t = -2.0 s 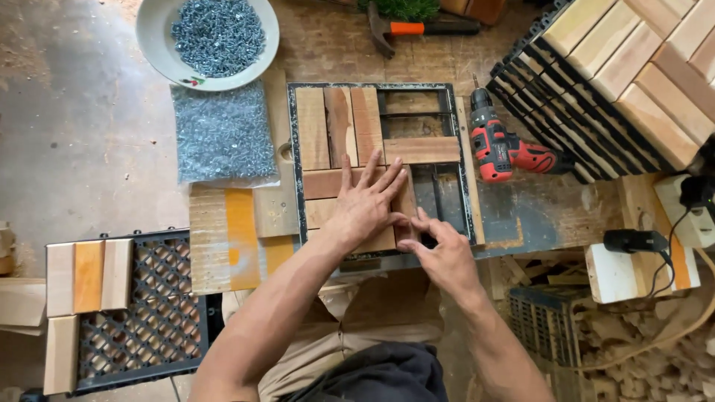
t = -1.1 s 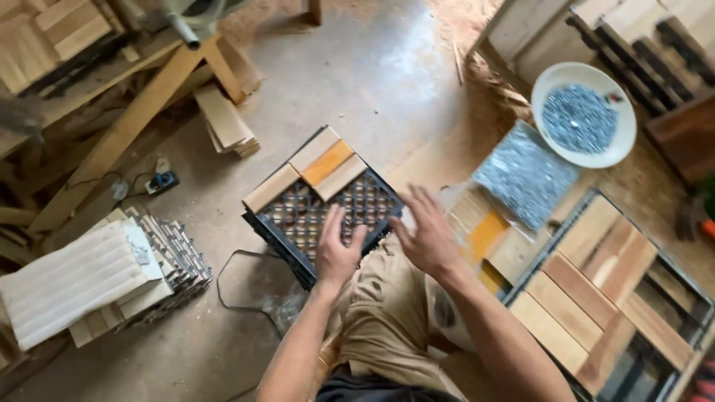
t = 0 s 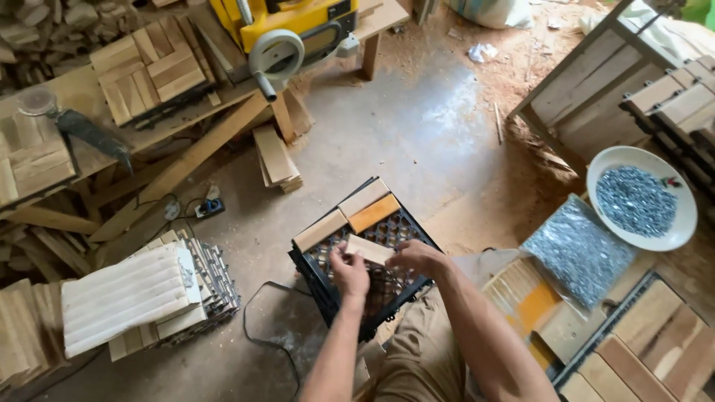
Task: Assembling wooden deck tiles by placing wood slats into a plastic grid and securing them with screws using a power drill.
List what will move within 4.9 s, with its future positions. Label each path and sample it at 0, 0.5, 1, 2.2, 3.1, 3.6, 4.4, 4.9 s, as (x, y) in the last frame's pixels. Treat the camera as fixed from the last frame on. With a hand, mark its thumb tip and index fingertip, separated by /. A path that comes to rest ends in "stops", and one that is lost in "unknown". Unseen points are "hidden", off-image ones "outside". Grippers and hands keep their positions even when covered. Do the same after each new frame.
pale wooden slat: (370, 250) (482, 267) outside outside outside stops
orange wooden slat: (374, 213) (374, 213) (374, 213) (374, 213) (374, 213) (366, 212) (375, 238) (401, 227)
left hand: (359, 253)/(344, 245) (463, 258)/(467, 227) outside outside (385, 252)/(367, 235) (382, 254)/(346, 224) (371, 260)/(352, 233) (395, 232)/(388, 217)
right hand: (381, 265)/(395, 251) (515, 301)/(509, 288) outside outside (416, 270)/(417, 236) (376, 231)/(388, 198) (388, 238)/(389, 218) (423, 231)/(425, 222)

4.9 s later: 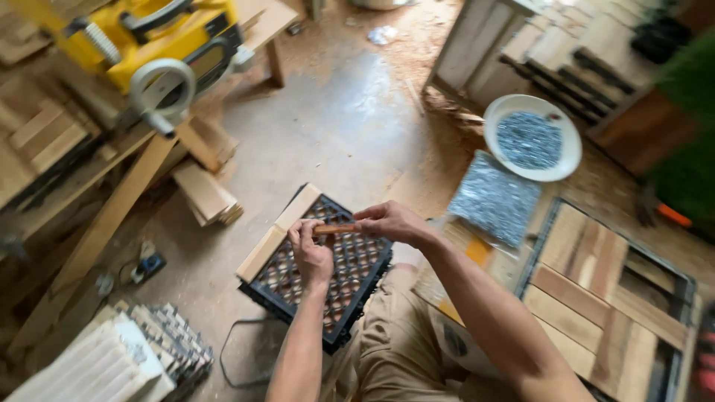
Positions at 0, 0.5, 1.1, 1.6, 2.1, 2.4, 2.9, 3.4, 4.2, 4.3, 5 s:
orange wooden slat: (336, 228) (579, 295) (669, 384) (675, 381) (671, 390) stops
pale wooden slat: (261, 254) (261, 254) (261, 254) (261, 254) (261, 254) (261, 254) (261, 254) (282, 272) (329, 269) (372, 260) (663, 296)
left hand: (336, 233)/(323, 222) (567, 271)/(573, 252) (673, 370)/(681, 351) (677, 397)/(689, 362) (582, 373)/(597, 336) (455, 298)/(445, 262) (266, 277)/(235, 268) (283, 294)/(262, 282) (320, 276)/(303, 258) (356, 265)/(345, 243) (655, 303)/(657, 293)
right hand: (354, 227)/(356, 216) (578, 327)/(602, 305) outside outside (560, 374)/(615, 353) (449, 314)/(479, 275) (296, 287)/(300, 251) (285, 282)/(287, 249) (350, 278)/(340, 265) (393, 279)/(381, 256) (660, 320)/(670, 300)

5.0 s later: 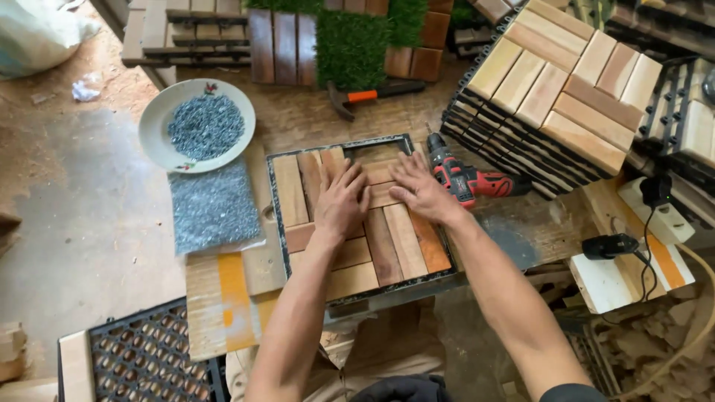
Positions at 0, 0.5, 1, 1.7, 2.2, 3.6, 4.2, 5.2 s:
pale wooden slat: (76, 366) (76, 366) (76, 366) (76, 366) (118, 372) (374, 149) stops
left hand: (370, 188)/(368, 177) (377, 195)/(371, 165) (357, 277)/(342, 240) (103, 392)/outside (134, 400)/(98, 399) (386, 194)/(342, 155) (383, 190)/(359, 148) (374, 304)/(326, 237)
right hand: (392, 190)/(387, 171) (376, 199)/(383, 163) (332, 244)/(344, 195) (85, 401)/(87, 358) (106, 389)/(93, 343) (396, 156)/(388, 143) (379, 180)/(382, 151) (357, 296)/(368, 239)

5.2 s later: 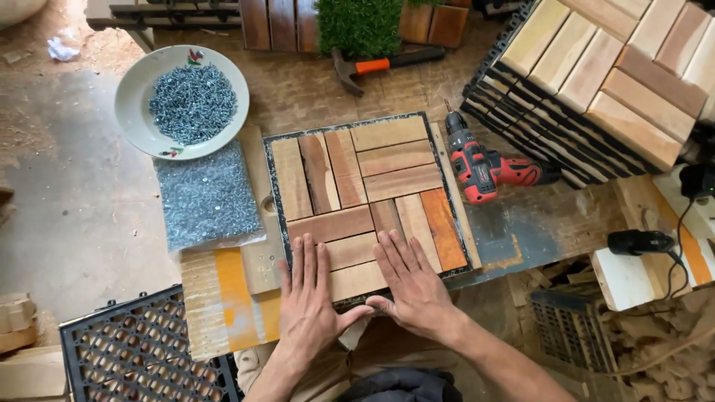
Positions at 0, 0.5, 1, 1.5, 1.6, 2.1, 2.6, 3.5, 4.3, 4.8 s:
black plastic grid base: (143, 357) (143, 357) (143, 357) (143, 357) (143, 357) (143, 357) (143, 357) outside (254, 255) (379, 216)
left hand: (382, 313)/(330, 245) (360, 246)/(304, 186) (362, 244)/(322, 184) (364, 207)/(318, 157) (366, 200)/(318, 149) (375, 204)/(345, 160) (207, 392)/(175, 387) outside (120, 361)/(189, 363) (310, 286)/(317, 280)
right hand: (364, 305)/(376, 244) (396, 222)/(429, 177) (406, 197)/(415, 178) (399, 166)/(422, 140) (390, 146)/(416, 120) (371, 175)/(393, 138) (280, 332)/(270, 274) (207, 388)/(181, 345) (378, 278)/(360, 258) (482, 239)/(485, 214)

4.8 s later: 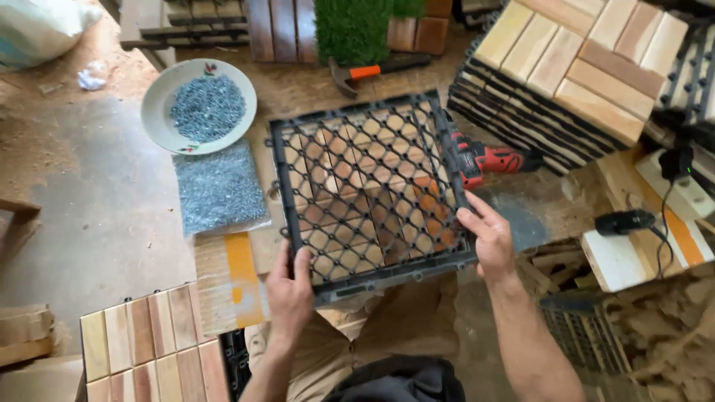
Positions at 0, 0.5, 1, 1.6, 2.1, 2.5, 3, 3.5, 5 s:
red and black cordless drill: (478, 160) (478, 160) (478, 160) (478, 160) (478, 160) (478, 160) (466, 161) stops
left hand: (307, 252)/(313, 249) (315, 245)/(289, 226) (312, 236)/(301, 223) (380, 205)/(352, 173) (354, 167)/(306, 138) (342, 163)/(299, 140) (219, 136)/(195, 117) (232, 122)/(218, 111) (163, 97)/(184, 89)
right hand: (461, 210)/(466, 191) (448, 209)/(449, 199) (443, 197)/(443, 189) (408, 168)/(418, 143) (382, 142)/(401, 117) (395, 149)/(406, 117) (495, 179)/(456, 132) (472, 182)/(449, 132) (460, 189)/(455, 136)

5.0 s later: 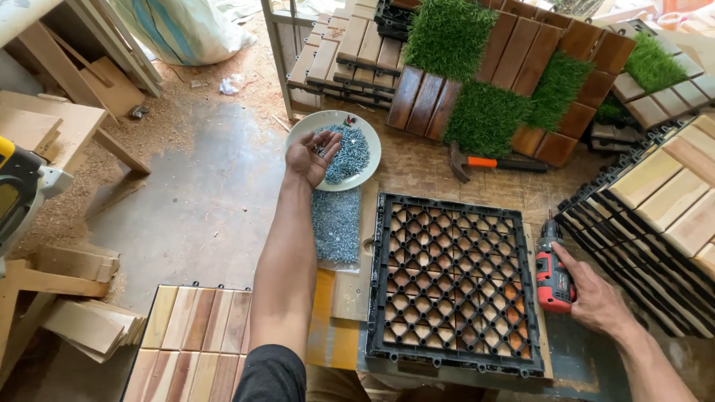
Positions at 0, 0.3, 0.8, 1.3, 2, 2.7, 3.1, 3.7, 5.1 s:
red and black cordless drill: (554, 277) (554, 276) (552, 276) (551, 275) (582, 268) (456, 281) (451, 279) (468, 264) (477, 246)
handful of screws: (318, 150) (320, 142) (324, 149) (328, 152) (354, 180) (380, 219) (382, 217) (386, 216) (382, 231)
left hand: (310, 134)/(328, 132) (310, 134)/(324, 125) (321, 138)/(323, 126) (332, 151)/(339, 138) (361, 157)/(362, 164) (382, 197)/(385, 202) (386, 196)/(388, 199) (393, 194)/(396, 199) (377, 192)/(398, 214)
right hand: (546, 302)/(556, 248) (548, 301)/(555, 247) (548, 301)/(555, 248) (557, 299)/(559, 249) (544, 279)/(585, 234) (419, 284)/(429, 280) (412, 282)/(422, 269) (447, 277)/(460, 236) (449, 259)/(463, 216)

